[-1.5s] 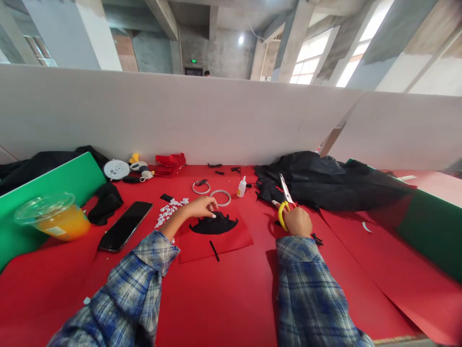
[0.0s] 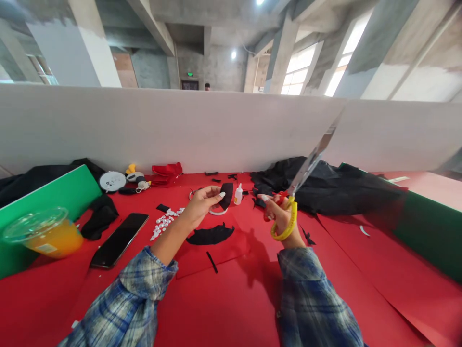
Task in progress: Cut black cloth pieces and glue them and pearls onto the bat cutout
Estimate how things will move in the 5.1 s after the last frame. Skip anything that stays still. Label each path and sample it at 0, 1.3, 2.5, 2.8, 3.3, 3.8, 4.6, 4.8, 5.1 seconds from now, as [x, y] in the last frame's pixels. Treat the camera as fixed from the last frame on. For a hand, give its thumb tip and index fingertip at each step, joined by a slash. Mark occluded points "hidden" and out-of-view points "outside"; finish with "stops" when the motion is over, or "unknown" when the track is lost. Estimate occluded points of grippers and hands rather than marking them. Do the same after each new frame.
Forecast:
scissors with yellow and red handles: [292, 196] [260, 200] [225, 224] stops
small black cloth piece: [226, 195] [233, 202] [204, 181] [204, 181] [204, 183] stops
left hand: [226, 195]/[223, 192] [236, 200]/[226, 196] [213, 181]/[203, 177] [212, 179]/[204, 177] [213, 180]/[205, 179] stops
right hand: [264, 195]/[276, 203] [241, 207]/[246, 212] [212, 241]/[207, 229] [214, 242]/[207, 234] [217, 238]/[209, 233] [216, 238]/[208, 234] [218, 235]/[206, 234] stops

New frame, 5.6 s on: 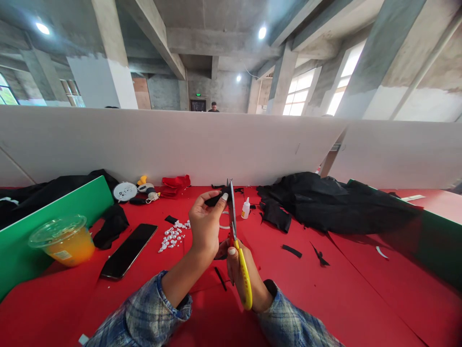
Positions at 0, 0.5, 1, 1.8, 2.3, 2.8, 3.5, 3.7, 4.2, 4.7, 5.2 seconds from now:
scissors with yellow and red handles: [235, 240] [235, 239] [273, 219] [275, 223] [270, 225] [274, 226] [272, 224] [263, 224] [245, 232] [236, 241] [236, 243]
small black cloth piece: [217, 198] [217, 198] [226, 199] [236, 223] [236, 218] [233, 228] [234, 220] [232, 210] [222, 186] [217, 184] [217, 186]
left hand: [227, 195]/[218, 193] [227, 195]/[217, 194] [234, 206]/[230, 185] [233, 227]/[237, 202] [231, 215]/[230, 203] [230, 223]/[230, 215] [233, 222]/[233, 220] [232, 211]/[235, 204] [226, 193]/[223, 182] [225, 191]/[218, 179] [226, 194]/[217, 185]
right hand: [231, 246]/[218, 256] [227, 242]/[223, 265] [259, 213]/[250, 225] [239, 227]/[255, 229] [236, 229]/[251, 231] [239, 227]/[254, 230] [239, 226]/[247, 228] [241, 225]/[238, 227] [238, 238]/[226, 237] [233, 254]/[217, 248] [234, 253]/[215, 251]

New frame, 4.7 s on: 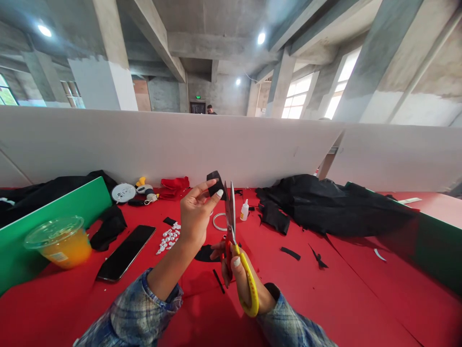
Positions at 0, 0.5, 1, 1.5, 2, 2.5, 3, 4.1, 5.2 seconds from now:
scissors with yellow and red handles: [234, 243] [234, 245] [235, 244] [235, 243] [234, 243] [234, 242] [234, 243] [234, 243] [288, 234]
small black cloth piece: [216, 185] [216, 188] [218, 189] [220, 188] [221, 186] [220, 185] [220, 184] [218, 183] [212, 239]
left hand: [224, 192]/[216, 181] [225, 195]/[215, 187] [227, 196]/[217, 187] [226, 196]/[220, 184] [225, 194]/[222, 182] [223, 193]/[221, 181] [224, 192]/[221, 180] [221, 192]/[219, 181] [210, 239]/[214, 230]
right hand: [231, 256]/[215, 249] [232, 254]/[213, 253] [233, 251]/[214, 254] [234, 249]/[216, 256] [234, 249]/[216, 257] [233, 248]/[221, 266] [231, 246]/[223, 266] [228, 245]/[224, 271] [276, 235]/[284, 235]

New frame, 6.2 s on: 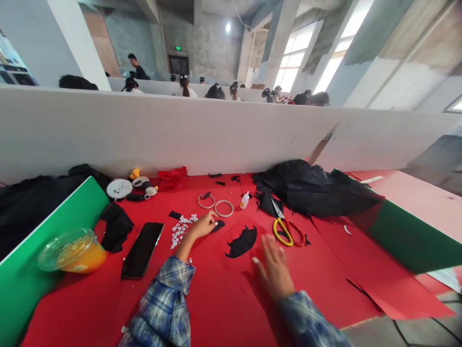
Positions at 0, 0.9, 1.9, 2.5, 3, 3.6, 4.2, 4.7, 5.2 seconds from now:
small black cloth piece: [218, 227] [221, 228] [236, 252] [238, 251] [239, 248] [238, 254] [232, 257] stops
black bat cutout: [242, 243] [238, 251] [239, 263] [231, 265] stops
small red sheet: [247, 253] [244, 265] [245, 275] [234, 275] stops
left hand: [217, 223]/[218, 218] [219, 231]/[220, 231] [233, 247]/[233, 247] [234, 247]/[233, 248] [237, 244]/[236, 247] [233, 246]/[233, 249] [219, 276]/[224, 264] [214, 295]/[219, 275] [202, 277]/[203, 261]
right hand: [257, 257]/[263, 237] [232, 276]/[237, 253] [239, 288]/[235, 271] [238, 288]/[235, 271] [240, 288]/[237, 270] [241, 282]/[238, 267] [235, 275]/[235, 266] [236, 277]/[234, 267] [243, 275]/[239, 262]

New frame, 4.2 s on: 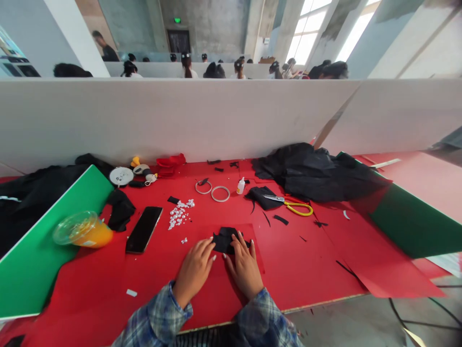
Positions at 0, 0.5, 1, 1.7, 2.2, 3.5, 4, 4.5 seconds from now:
scissors with yellow and red handles: [290, 204] [290, 204] [290, 204] [290, 204] [290, 204] [285, 202] [298, 183] [283, 192]
small black cloth piece: [227, 235] [227, 235] [227, 235] [227, 235] [227, 235] [191, 186] [175, 181] [182, 188]
left hand: [211, 254]/[216, 244] [206, 269]/[212, 253] [193, 254]/[196, 241] [254, 297]/[247, 254] [244, 238]/[241, 219] [190, 183]/[187, 186] [167, 175]/[163, 173] [183, 184]/[176, 174]
right hand: [226, 253]/[227, 246] [227, 255]/[226, 246] [234, 253]/[231, 242] [262, 248]/[266, 226] [258, 220]/[251, 206] [289, 201]/[286, 200] [312, 180]/[311, 189] [252, 192]/[261, 196]

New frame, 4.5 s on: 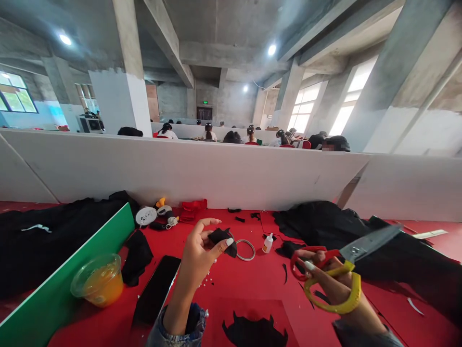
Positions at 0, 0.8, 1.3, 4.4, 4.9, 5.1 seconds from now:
scissors with yellow and red handles: [343, 265] [276, 247] [247, 249] hidden hidden hidden
small black cloth piece: [223, 241] [238, 234] [218, 225] [220, 237] stops
left hand: [230, 238]/[218, 225] [238, 241]/[237, 239] [214, 235]/[219, 229] [210, 251]/[222, 242] [209, 251]/[222, 244] [209, 248]/[220, 240]
right hand: [301, 258]/[309, 265] [240, 239]/[252, 247] [248, 289]/[234, 241] unknown

